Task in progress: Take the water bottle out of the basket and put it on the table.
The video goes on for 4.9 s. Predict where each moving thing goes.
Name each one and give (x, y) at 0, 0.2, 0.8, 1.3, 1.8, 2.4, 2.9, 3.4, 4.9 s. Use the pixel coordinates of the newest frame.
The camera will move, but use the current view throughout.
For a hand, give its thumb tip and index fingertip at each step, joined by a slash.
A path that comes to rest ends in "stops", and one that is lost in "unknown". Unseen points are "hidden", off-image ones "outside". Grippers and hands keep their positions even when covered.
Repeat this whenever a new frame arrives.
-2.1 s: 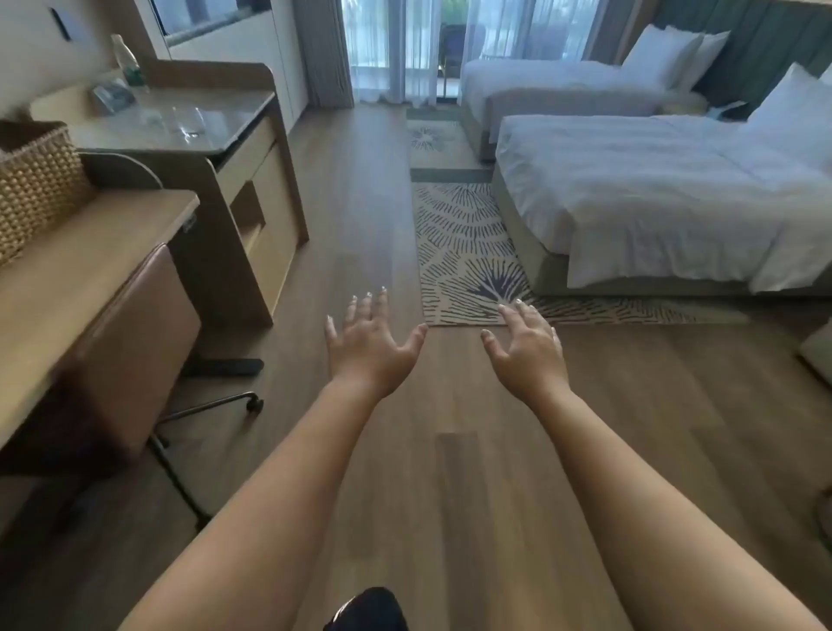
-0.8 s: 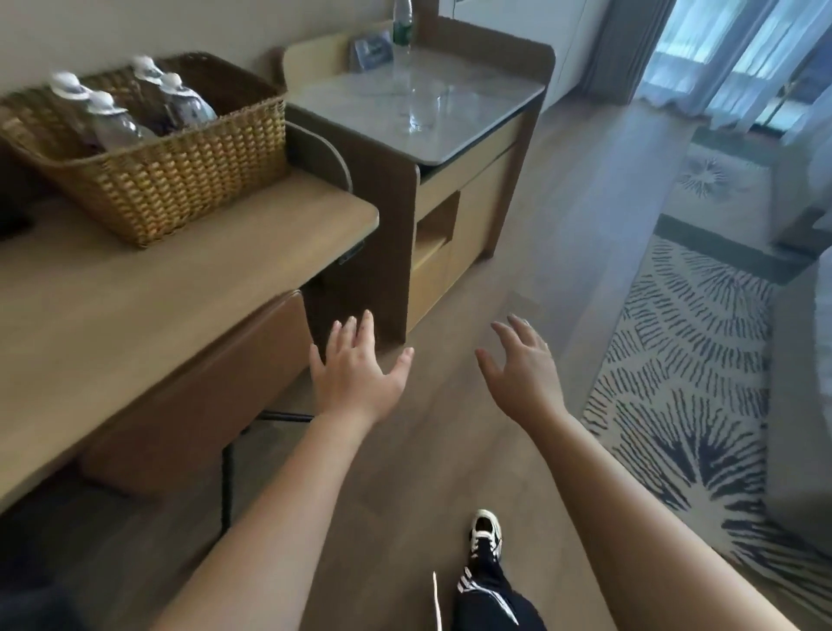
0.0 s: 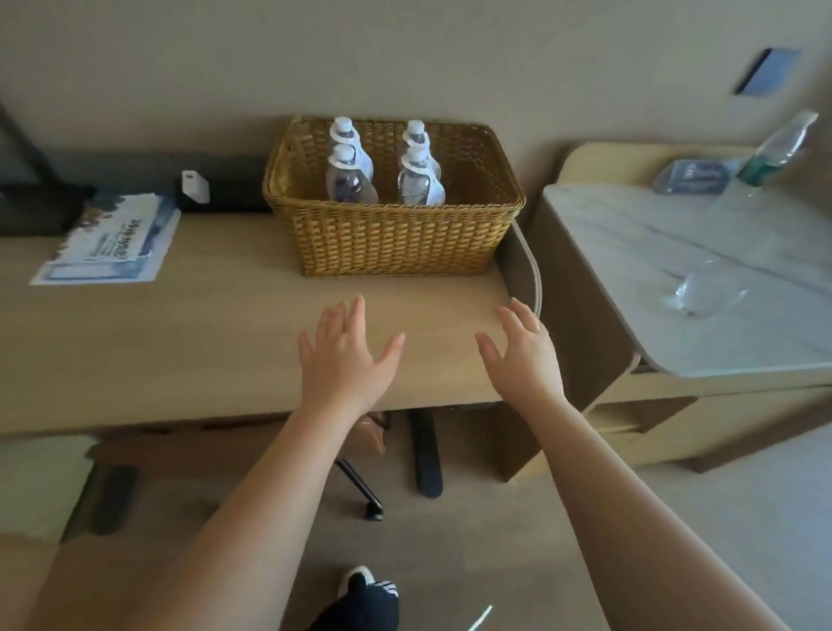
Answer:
clear water bottle with blue label: (351, 190) (351, 190) (351, 190) (349, 193) (340, 182) (172, 80) (93, 244) (124, 272) (105, 250)
clear water bottle with blue label: (419, 190) (419, 190) (419, 190) (418, 192) (410, 172) (246, 54) (163, 213) (168, 245) (181, 240)
white paper bottle tag: (346, 164) (346, 164) (346, 164) (365, 170) (356, 156) (186, 22) hidden hidden (92, 236)
white paper bottle tag: (434, 190) (434, 190) (434, 190) (434, 187) (431, 170) (281, 44) (193, 197) (199, 235) (192, 225)
left hand: (398, 330)/(356, 291) (373, 284)/(332, 252) (346, 158)/(322, 132) (359, 153)/(347, 154) (348, 135)/(326, 135) outside (76, 172)/(30, 186) (108, 216)/(78, 222) (358, 119)/(344, 106)
right hand: (478, 330)/(497, 302) (447, 283)/(461, 256) (425, 153)/(435, 132) (408, 154)/(416, 145) (397, 127)/(412, 128) outside (111, 157)/(124, 149) (126, 208)/(136, 197) (417, 119)/(426, 110)

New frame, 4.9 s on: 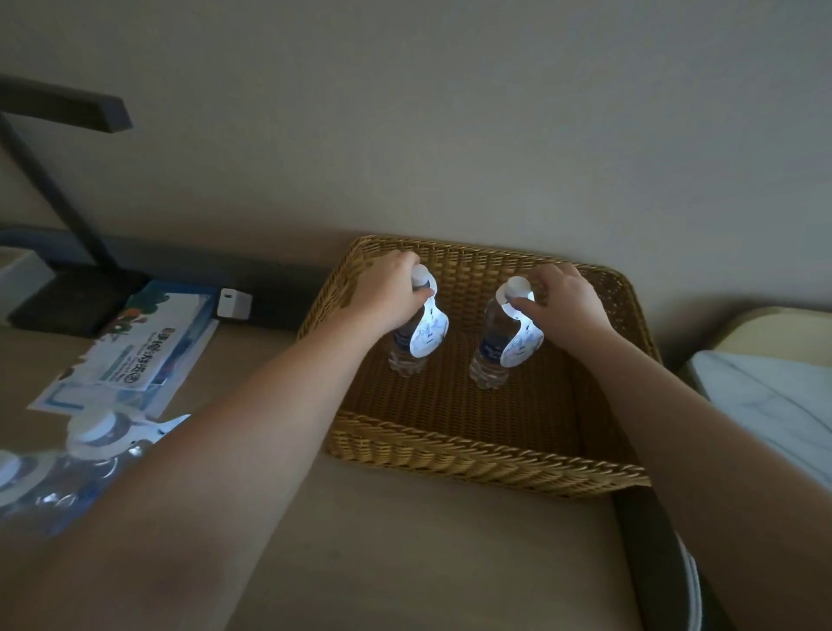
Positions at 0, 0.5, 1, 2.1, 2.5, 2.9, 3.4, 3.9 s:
clear water bottle with blue label: (412, 327) (410, 329) (353, 322) outside outside outside stops
clear water bottle with blue label: (501, 336) (498, 333) (468, 319) outside outside outside outside outside
white paper bottle tag: (429, 328) (439, 330) (394, 298) outside outside outside outside outside
white paper bottle tag: (521, 341) (516, 342) (498, 322) outside outside outside outside outside
left hand: (430, 287)/(416, 263) (426, 286)/(408, 274) (375, 241)/(332, 241) (65, 625)/outside outside/(60, 619) (97, 618)/(74, 590) outside/(82, 565) (278, 564)/(253, 499)
right hand: (513, 297)/(529, 278) (498, 293)/(519, 292) (458, 238)/(477, 231) (122, 571)/(157, 531) (171, 585)/(206, 558) (171, 587)/(204, 552) (221, 554)/(248, 532) (278, 534)/(296, 498)

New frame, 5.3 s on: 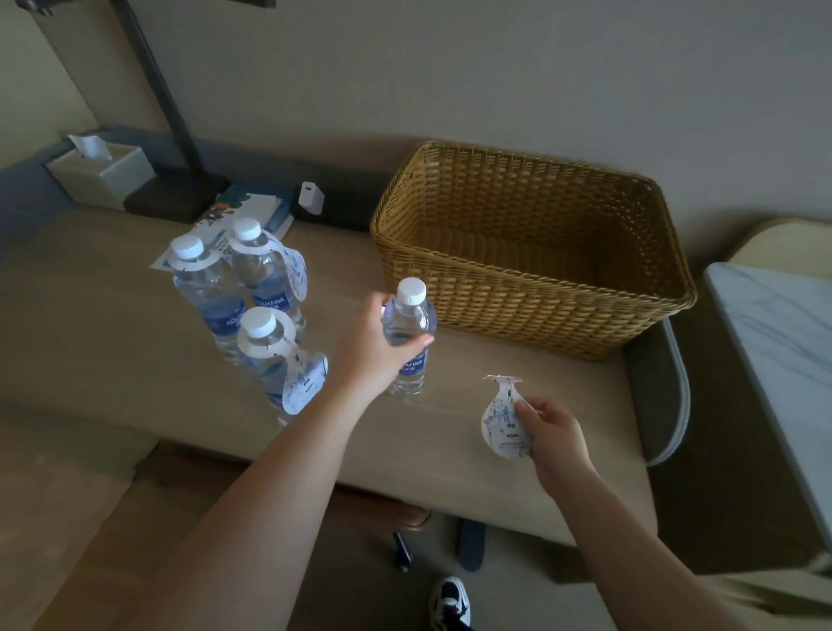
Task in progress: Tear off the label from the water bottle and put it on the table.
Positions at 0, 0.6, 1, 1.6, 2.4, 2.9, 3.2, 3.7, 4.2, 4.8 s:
clear water bottle with blue label: (277, 368) (277, 368) (277, 368) (277, 368) (277, 368) (284, 371) (300, 382) (306, 392) (330, 387) (362, 377)
white paper bottle tag: (303, 379) (303, 379) (303, 379) (303, 379) (303, 379) (300, 389) (313, 389) (332, 379) (365, 349) (545, 404)
white paper bottle tag: (506, 420) (524, 419) (587, 420) (597, 412) (609, 405) stops
left hand: (432, 338)/(398, 306) (441, 340)/(405, 311) (442, 340)/(404, 317) (445, 340)/(406, 312) (261, 366)/(223, 336) (272, 359)/(262, 324) (288, 369)/(276, 332) (298, 372)/(278, 337) (319, 374)/(301, 335) (385, 359)/(349, 331)
right hand: (516, 403)/(511, 403) (509, 456)/(514, 426) (564, 451)/(579, 431) (582, 444)/(588, 411) (336, 380)/(329, 350) (311, 356)/(287, 320) (320, 374)/(317, 339) (350, 364)/(351, 369) (386, 334)/(389, 342) (564, 398)/(564, 403)

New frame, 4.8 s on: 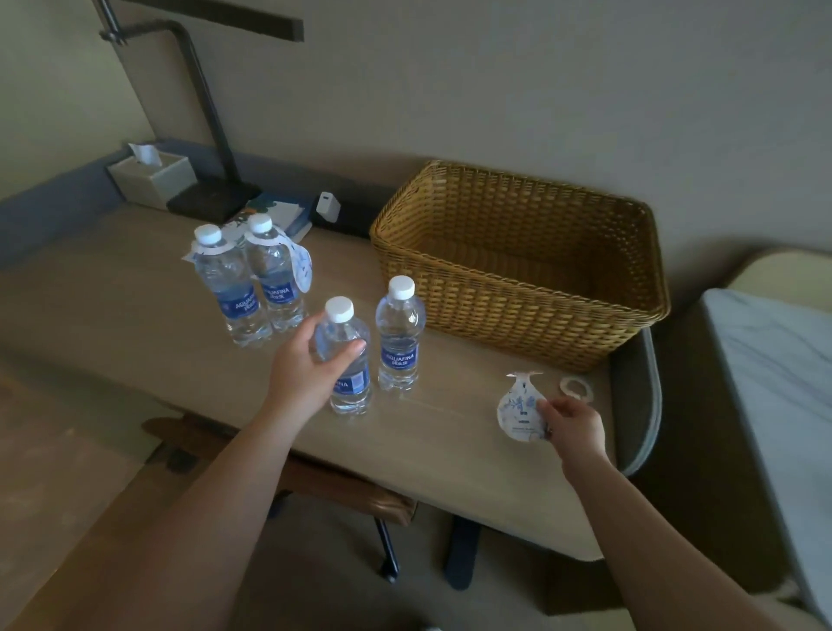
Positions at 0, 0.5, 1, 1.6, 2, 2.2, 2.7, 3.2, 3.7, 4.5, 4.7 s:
clear water bottle with blue label: (231, 289) (231, 289) (231, 289) (231, 289) (231, 289) (231, 289) (231, 289) (231, 289) (231, 289) (212, 297) (211, 308)
clear water bottle with blue label: (345, 359) (352, 353) (352, 352) (353, 353) (352, 354) (352, 354) (366, 320) (369, 300) stops
clear water bottle with blue label: (400, 336) (400, 336) (400, 336) (400, 336) (400, 336) (400, 336) (420, 319) (419, 316) stops
white paper bottle tag: (212, 246) (212, 246) (212, 246) (212, 246) (212, 246) (212, 246) (212, 246) (212, 246) (212, 246) (205, 273) (206, 284)
white paper bottle tag: (523, 409) (534, 417) (553, 415) (580, 413) stops
left hand: (363, 342)/(337, 317) (370, 338)/(344, 313) (369, 337)/(342, 310) (369, 337)/(342, 309) (369, 338)/(341, 311) (370, 340)/(343, 316) (384, 308)/(363, 290) (376, 284)/(337, 249) (208, 267)/(173, 238) (210, 290)/(184, 269) (208, 303)/(181, 280)
right hand: (537, 401)/(538, 405) (515, 449)/(520, 423) (523, 447)/(538, 421) (543, 442)/(564, 415) (464, 402)/(480, 369) (401, 351)/(432, 298) (408, 319)/(430, 276) (405, 304)/(436, 252) (258, 281)/(268, 255) (217, 304)/(220, 282) (213, 314)/(220, 280)

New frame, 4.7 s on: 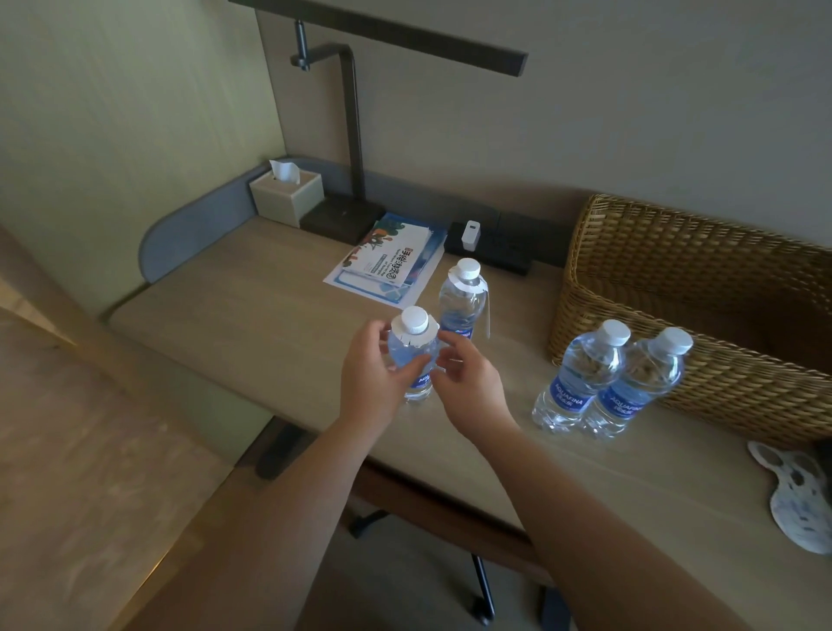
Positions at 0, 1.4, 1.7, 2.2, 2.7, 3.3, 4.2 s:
clear water bottle with blue label: (413, 355) (485, 401) (497, 410) (561, 418) (571, 422) (570, 420) (499, 398)
white paper bottle tag: (428, 336) (538, 420) (549, 391) (744, 465) (803, 509) (812, 507) (827, 518)
left hand: (430, 356)/(395, 327) (509, 402)/(494, 350) (524, 408)/(518, 361) (599, 429)/(580, 379) (617, 440)/(590, 388) (621, 439)/(587, 384) (530, 405)/(509, 360)
right hand: (436, 369)/(437, 331) (548, 404)/(548, 403) (561, 379)/(563, 377) (766, 463)/(765, 457) outside/(831, 500) (762, 530)/(774, 510) (584, 411)/(583, 390)

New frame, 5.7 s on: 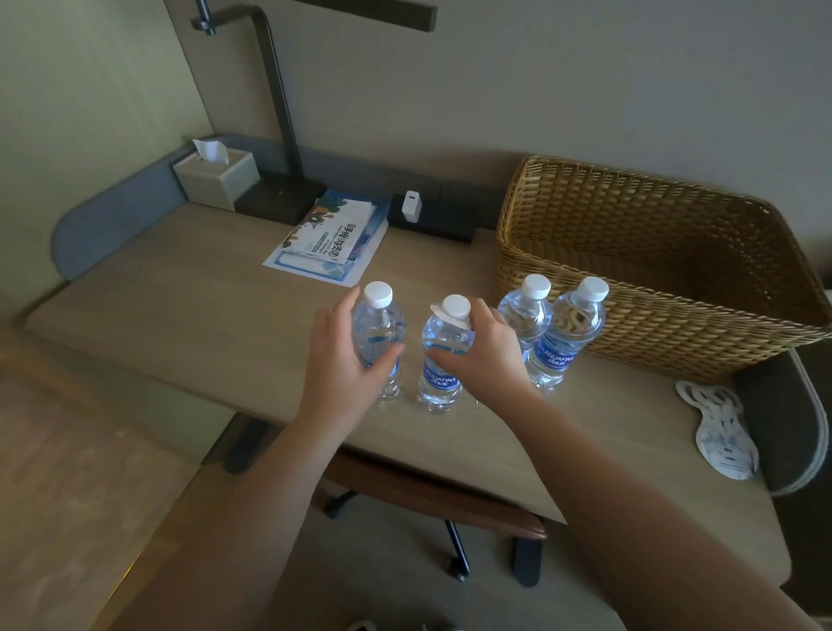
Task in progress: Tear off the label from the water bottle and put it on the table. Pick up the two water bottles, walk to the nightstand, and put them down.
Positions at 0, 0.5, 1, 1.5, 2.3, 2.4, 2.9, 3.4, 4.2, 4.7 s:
clear water bottle with blue label: (378, 341) (377, 343) (377, 343) (377, 343) (377, 343) (377, 343) (377, 343) (377, 343) (382, 338) (421, 359)
clear water bottle with blue label: (445, 355) (480, 375) (485, 378) (503, 382) (569, 386) (570, 386) (569, 385) (569, 387) (560, 390) (587, 434)
white paper bottle tag: (458, 321) (513, 395) (513, 387) (556, 357) (716, 433) (719, 435) (736, 431) (725, 437) stops
left hand: (399, 347)/(359, 289) (490, 377)/(480, 334) (507, 382)/(489, 333) (528, 394)/(514, 333) (595, 403)/(583, 345) (597, 401)/(585, 344) (592, 403)/(589, 342) (512, 357)/(498, 306) (416, 336)/(382, 295) (453, 364)/(425, 317)
right hand: (428, 351)/(458, 326) (472, 383)/(486, 334) (531, 391)/(531, 391) (582, 358)/(579, 355) (751, 427)/(755, 425) (744, 433)/(760, 423) (691, 446)/(703, 427) (558, 381)/(595, 346) (534, 370)/(593, 350) (564, 412)/(627, 402)

